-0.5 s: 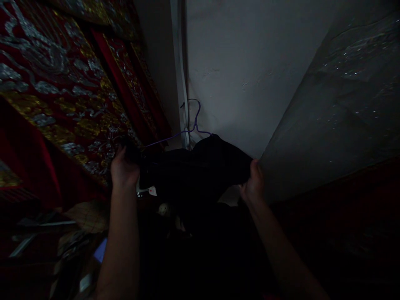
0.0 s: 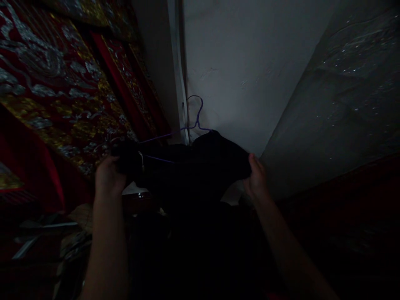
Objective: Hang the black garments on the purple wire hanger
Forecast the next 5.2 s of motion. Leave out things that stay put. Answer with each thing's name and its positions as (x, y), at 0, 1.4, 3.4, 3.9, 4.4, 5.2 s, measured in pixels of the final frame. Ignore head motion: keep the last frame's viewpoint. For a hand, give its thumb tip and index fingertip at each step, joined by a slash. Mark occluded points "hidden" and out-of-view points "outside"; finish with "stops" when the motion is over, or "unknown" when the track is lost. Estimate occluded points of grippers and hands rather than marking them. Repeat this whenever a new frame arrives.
black garment: (189, 178) (183, 177) (183, 183) (194, 221) (194, 203) (191, 194)
purple wire hanger: (196, 131) (188, 130) (188, 130) (188, 130) (188, 130) (200, 141)
left hand: (121, 156)/(121, 149) (184, 197)/(183, 195) unknown
right hand: (250, 153)/(243, 154) (186, 195)/(189, 206) (193, 203)/(194, 214) (189, 207)/(188, 192) (196, 162)/(192, 157) (215, 163)/(220, 173)

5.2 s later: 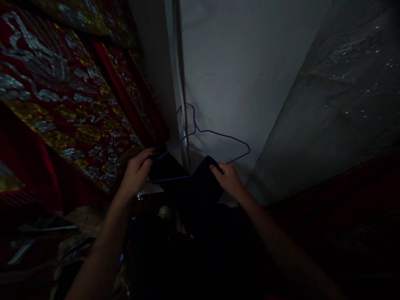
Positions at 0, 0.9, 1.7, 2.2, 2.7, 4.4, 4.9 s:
black garment: (189, 196) (190, 203) (200, 188) (201, 182) (200, 175) (189, 176) (190, 174)
purple wire hanger: (197, 143) (195, 146) (186, 138) (188, 137) (203, 119) (180, 136) (181, 133)
left hand: (150, 160)/(158, 157) (168, 152)/(171, 148) (155, 147)/(158, 147) (159, 147)/(161, 143) (157, 154)/(160, 149) (185, 194)/(189, 183) (188, 209)/(179, 196)
right hand: (212, 165)/(217, 175) (203, 173)/(205, 182) unknown

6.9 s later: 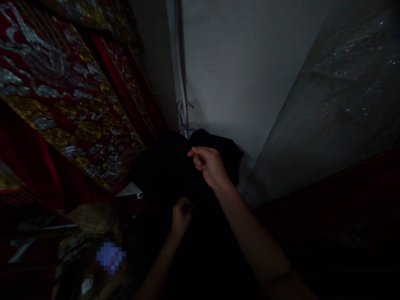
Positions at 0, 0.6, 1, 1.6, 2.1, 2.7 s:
black garment: (186, 179) (188, 178) (178, 183) (193, 222) (192, 202) (183, 193)
left hand: (192, 205)/(191, 207) (180, 154)/(182, 154) unknown
right hand: (194, 150)/(190, 157) (193, 164)/(192, 172) (188, 196)/(189, 206) (190, 206)/(187, 194) (199, 158)/(193, 155) (203, 159)/(210, 166)

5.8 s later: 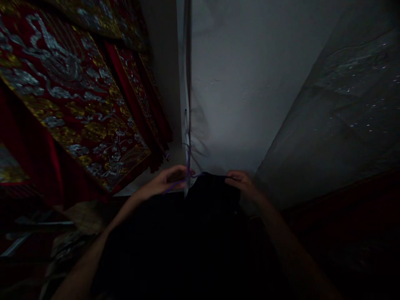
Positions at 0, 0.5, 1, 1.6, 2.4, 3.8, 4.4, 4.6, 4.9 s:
black garment: (184, 225) (185, 171) (189, 190) (186, 186) (190, 183) (192, 185) stops
purple wire hanger: (188, 178) (189, 128) (193, 137) stops
left hand: (184, 183)/(188, 175) (140, 164)/(147, 159) (163, 201)/(164, 198) (185, 227)/(184, 216) (191, 215)/(195, 210) (185, 154)/(186, 155) (186, 160)/(188, 162) (185, 160)/(187, 162) (186, 162)/(187, 165)
right hand: (223, 179)/(226, 182) (223, 146)/(224, 149) (227, 183)/(231, 178) (190, 207)/(189, 216) (192, 215)/(194, 224) (202, 186)/(202, 182) (191, 154)/(193, 161) (191, 153)/(193, 160) (190, 158)/(193, 166)

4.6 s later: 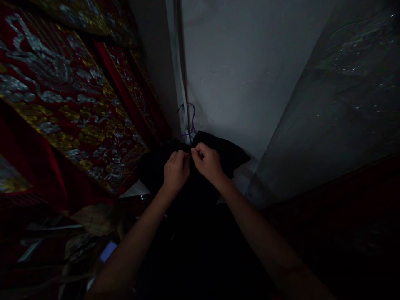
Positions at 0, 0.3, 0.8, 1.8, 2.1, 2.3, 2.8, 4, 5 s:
black garment: (194, 183) (194, 184) (196, 172) (193, 229) (195, 232) (193, 231) (194, 207) (181, 216) (196, 181)
left hand: (187, 157)/(189, 159) (188, 159)/(190, 162) (194, 191)/(197, 192) (183, 204)/(183, 197) (199, 207)/(202, 193) (190, 201)/(193, 188) (176, 214)/(179, 204) (161, 183)/(163, 181) (148, 146)/(150, 148)
right hand: (193, 150)/(195, 156) (192, 154)/(195, 162) (236, 128)/(239, 141) (203, 196)/(198, 207) (199, 189)/(192, 200) (195, 215)/(188, 198) (201, 158)/(197, 152) (196, 185)/(194, 184) (237, 146)/(240, 146)

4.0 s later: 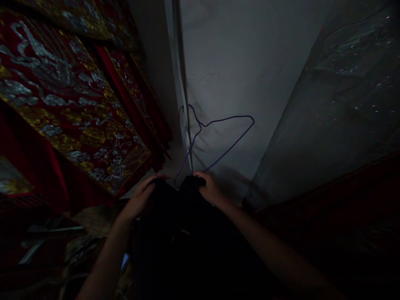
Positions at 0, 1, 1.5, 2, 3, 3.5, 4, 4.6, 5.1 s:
black garment: (181, 217) (196, 181) (202, 179) (209, 176) (186, 218) (187, 162) (196, 180) (184, 175) (194, 178)
purple wire hanger: (206, 137) (206, 137) (206, 137) (206, 137) (154, 177) (185, 116) (186, 133) stops
left hand: (161, 184)/(163, 182) (148, 147)/(150, 149) unknown
right hand: (196, 186)/(194, 185) (237, 146)/(240, 146) unknown

